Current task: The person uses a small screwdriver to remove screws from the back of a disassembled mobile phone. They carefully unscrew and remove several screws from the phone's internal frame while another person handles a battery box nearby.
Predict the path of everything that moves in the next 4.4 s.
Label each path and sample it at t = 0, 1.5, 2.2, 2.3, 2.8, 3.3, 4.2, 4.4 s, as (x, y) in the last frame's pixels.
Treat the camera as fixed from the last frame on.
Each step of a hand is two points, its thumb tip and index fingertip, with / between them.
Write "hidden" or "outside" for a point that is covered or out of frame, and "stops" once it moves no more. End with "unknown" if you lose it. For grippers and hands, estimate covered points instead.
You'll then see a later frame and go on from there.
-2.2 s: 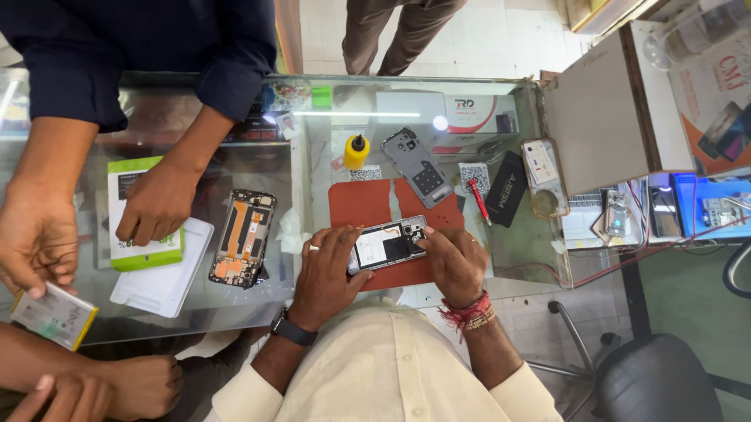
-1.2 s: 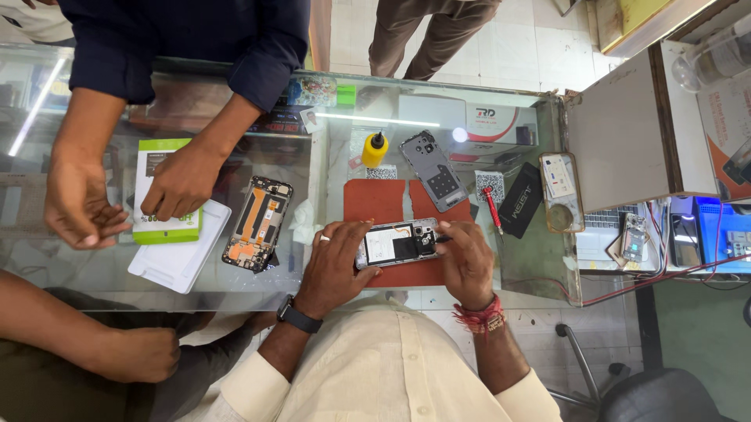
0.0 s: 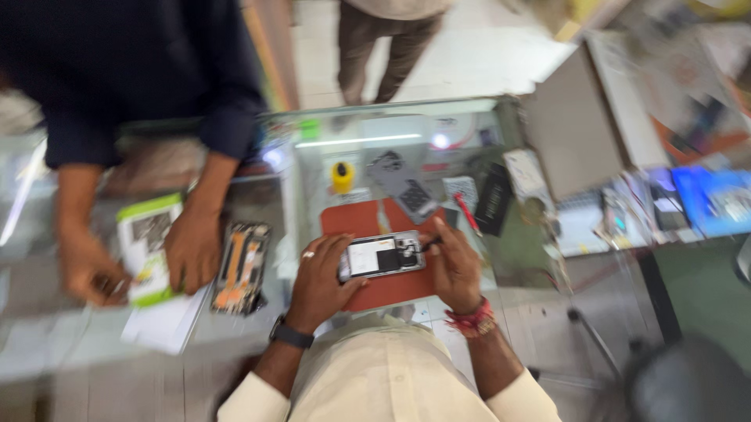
opened silver phone with white battery: (381, 256) (366, 249) (414, 270) (423, 269) (432, 277) (420, 264) (423, 247) (421, 247)
small dark blue screwdriver: (432, 243) hidden (461, 264) (471, 262) (498, 265) (465, 256) (459, 244) (452, 242)
left hand: (365, 284)/(350, 237) (354, 273)/(340, 230) (398, 297)/(386, 253) (405, 298)/(393, 253) (413, 304)/(400, 263) (404, 288)/(394, 250) (408, 274)/(397, 235) (407, 273)/(396, 234)
right hand: (434, 247)/(435, 219) (417, 240)/(417, 212) (458, 268)/(473, 242) (465, 265)/(479, 240) (493, 269)/(521, 247) (461, 261)/(464, 250) (459, 252)/(461, 245) (455, 252)/(462, 240)

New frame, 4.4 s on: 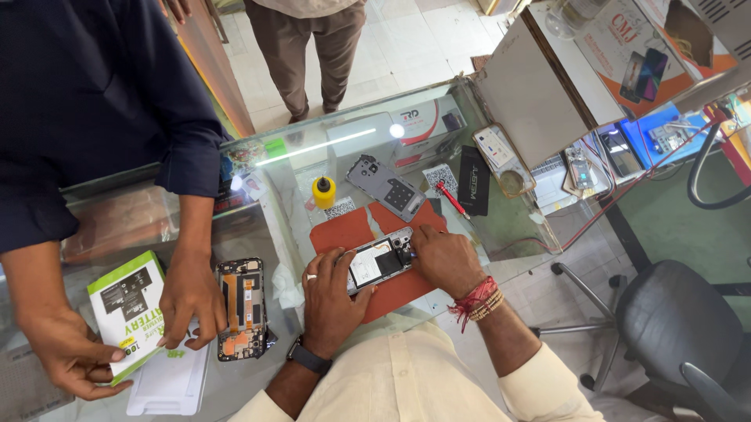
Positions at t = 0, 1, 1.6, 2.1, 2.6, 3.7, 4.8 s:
opened silver phone with white battery: (380, 260) (394, 271) (390, 269) (382, 266) (386, 272) (377, 289) (387, 303)
small dark blue screwdriver: (411, 247) (433, 264) hidden hidden (439, 258) (417, 281) (411, 291)
left hand: (372, 290)/(352, 253) (385, 301)/(364, 264) (382, 299)/(361, 262) (376, 295)/(356, 258) (374, 303)/(354, 265) (371, 319)/(345, 279) (380, 334)/(355, 294)
right hand: (416, 256)/(420, 243) (436, 268)/(429, 259) (431, 264)/(428, 258) (422, 267)/(423, 251) (437, 256)/(439, 248) (414, 282)/(427, 263) (410, 298)/(414, 282)

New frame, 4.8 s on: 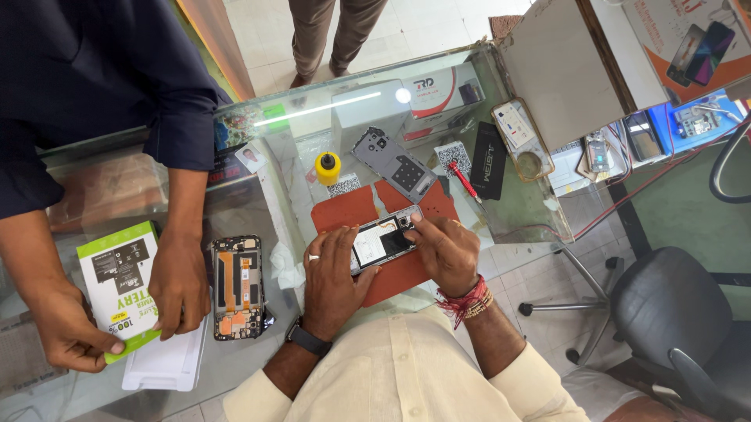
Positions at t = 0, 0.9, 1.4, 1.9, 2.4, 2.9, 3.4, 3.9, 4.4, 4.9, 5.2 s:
opened silver phone with white battery: (386, 239) (388, 236) (391, 238) (393, 234) (394, 229) (396, 229) (392, 239) (364, 238) (361, 250) stops
small dark blue screwdriver: (412, 223) (413, 217) (415, 224) (421, 221) (426, 215) (428, 216) (440, 253) (419, 247) (397, 249) stops
left hand: (377, 270)/(354, 227) (380, 268)/(358, 224) (384, 269)/(362, 225) (407, 261)/(395, 218) (407, 257)/(395, 212) (408, 259)/(395, 206) (404, 240)/(401, 223) (326, 202)/(388, 201) (325, 202)/(392, 201) (322, 204)/(390, 203) (326, 211)/(391, 206)
right hand: (410, 231)/(416, 212) (412, 225)/(416, 209) (426, 226)/(423, 212) (420, 226)/(426, 212) (429, 220)/(432, 207) (430, 225)/(434, 210) (429, 252)/(443, 251) (417, 248)/(429, 244) (394, 252)/(397, 240) (391, 254)/(392, 242) (393, 257)/(393, 245)

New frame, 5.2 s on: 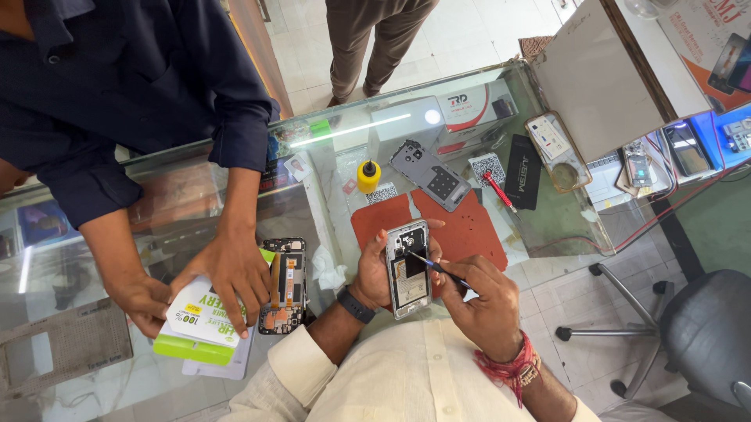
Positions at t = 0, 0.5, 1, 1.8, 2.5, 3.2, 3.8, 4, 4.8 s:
opened silver phone with white battery: (408, 268) (432, 286) (445, 309) (433, 269) (441, 325) (423, 275) (427, 290) (430, 306) (424, 287)
small dark blue screwdriver: (442, 271) (466, 315) (459, 322) (465, 294) (452, 278) (439, 261) (461, 302) (453, 311) (433, 257)
left hand: (377, 229)/(439, 225) (428, 318)/(455, 257) (442, 347)/(468, 279) (440, 296)/(448, 241) (440, 370)/(465, 285) (402, 234)/(438, 230) (431, 327)/(446, 253) (438, 348)/(447, 267) (395, 228)/(442, 240)
right hand: (443, 276)/(443, 264) (468, 307)/(444, 306) (460, 328)/(441, 324) (454, 294)/(444, 274) (462, 323)/(449, 326) (457, 277)/(443, 250) (468, 294)/(457, 315) (458, 314)/(443, 316) (444, 285)/(441, 267)

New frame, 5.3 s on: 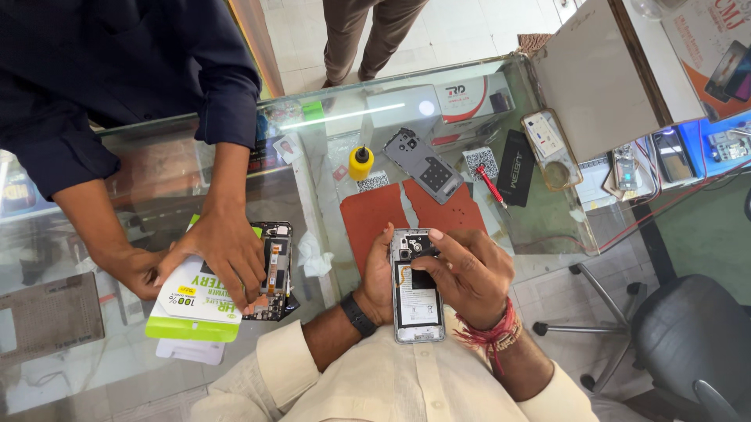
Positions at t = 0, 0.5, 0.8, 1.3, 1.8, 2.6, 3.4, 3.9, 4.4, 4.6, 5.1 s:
opened silver phone with white battery: (417, 285) (414, 287) (415, 285) (416, 284) (417, 282) (414, 283) (412, 279) (404, 264) stops
small dark blue screwdriver: (429, 246) (424, 249) (427, 243) (427, 243) (436, 238) (426, 239) (447, 226) (446, 241) (421, 261) (418, 266) (416, 270)
left hand: (388, 223)/(432, 241) (387, 225)/(429, 243) (388, 223)/(431, 240) (388, 219)/(431, 240) (384, 220)/(436, 235) (386, 221)/(429, 235) (381, 218)/(436, 225) (368, 212)/(425, 214) (375, 221)/(422, 210) (381, 226)/(420, 210) (387, 229)/(424, 215)
right hand: (415, 258)/(434, 230) (426, 251)/(429, 229) (418, 252)/(431, 225) (421, 250)/(428, 229) (437, 241)/(436, 216) (424, 247)/(429, 224) (441, 238)/(460, 202) (432, 240)/(431, 225) (410, 245)/(413, 221) (403, 245)/(415, 232) (406, 250)/(418, 246)

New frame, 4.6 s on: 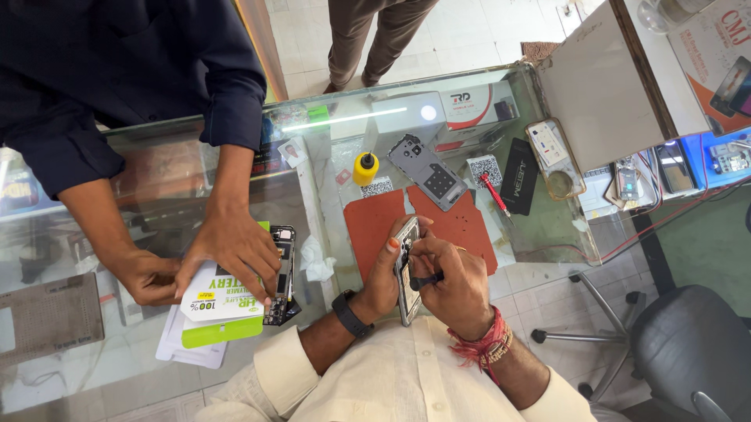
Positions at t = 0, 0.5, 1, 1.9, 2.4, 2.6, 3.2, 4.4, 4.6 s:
small dark blue screwdriver: (425, 280) (423, 284) (424, 281) (423, 290) (426, 295) (422, 292) (470, 240) (480, 244) (477, 246)
left hand: (389, 239)/(428, 223) (395, 243)/(431, 227) (389, 234)/(434, 226) (389, 231)/(433, 230) (399, 229)/(443, 238) (396, 229)/(439, 238) (372, 217)/(427, 232) (410, 240)/(407, 213) (418, 243)/(416, 211)
right hand: (410, 259)/(423, 246) (413, 263)/(425, 260) (415, 258)/(431, 255) (415, 261)/(428, 265) (426, 271)/(432, 268) (421, 268)/(430, 268) (463, 232)/(476, 223) (471, 245)/(492, 226) (468, 250)/(495, 227)

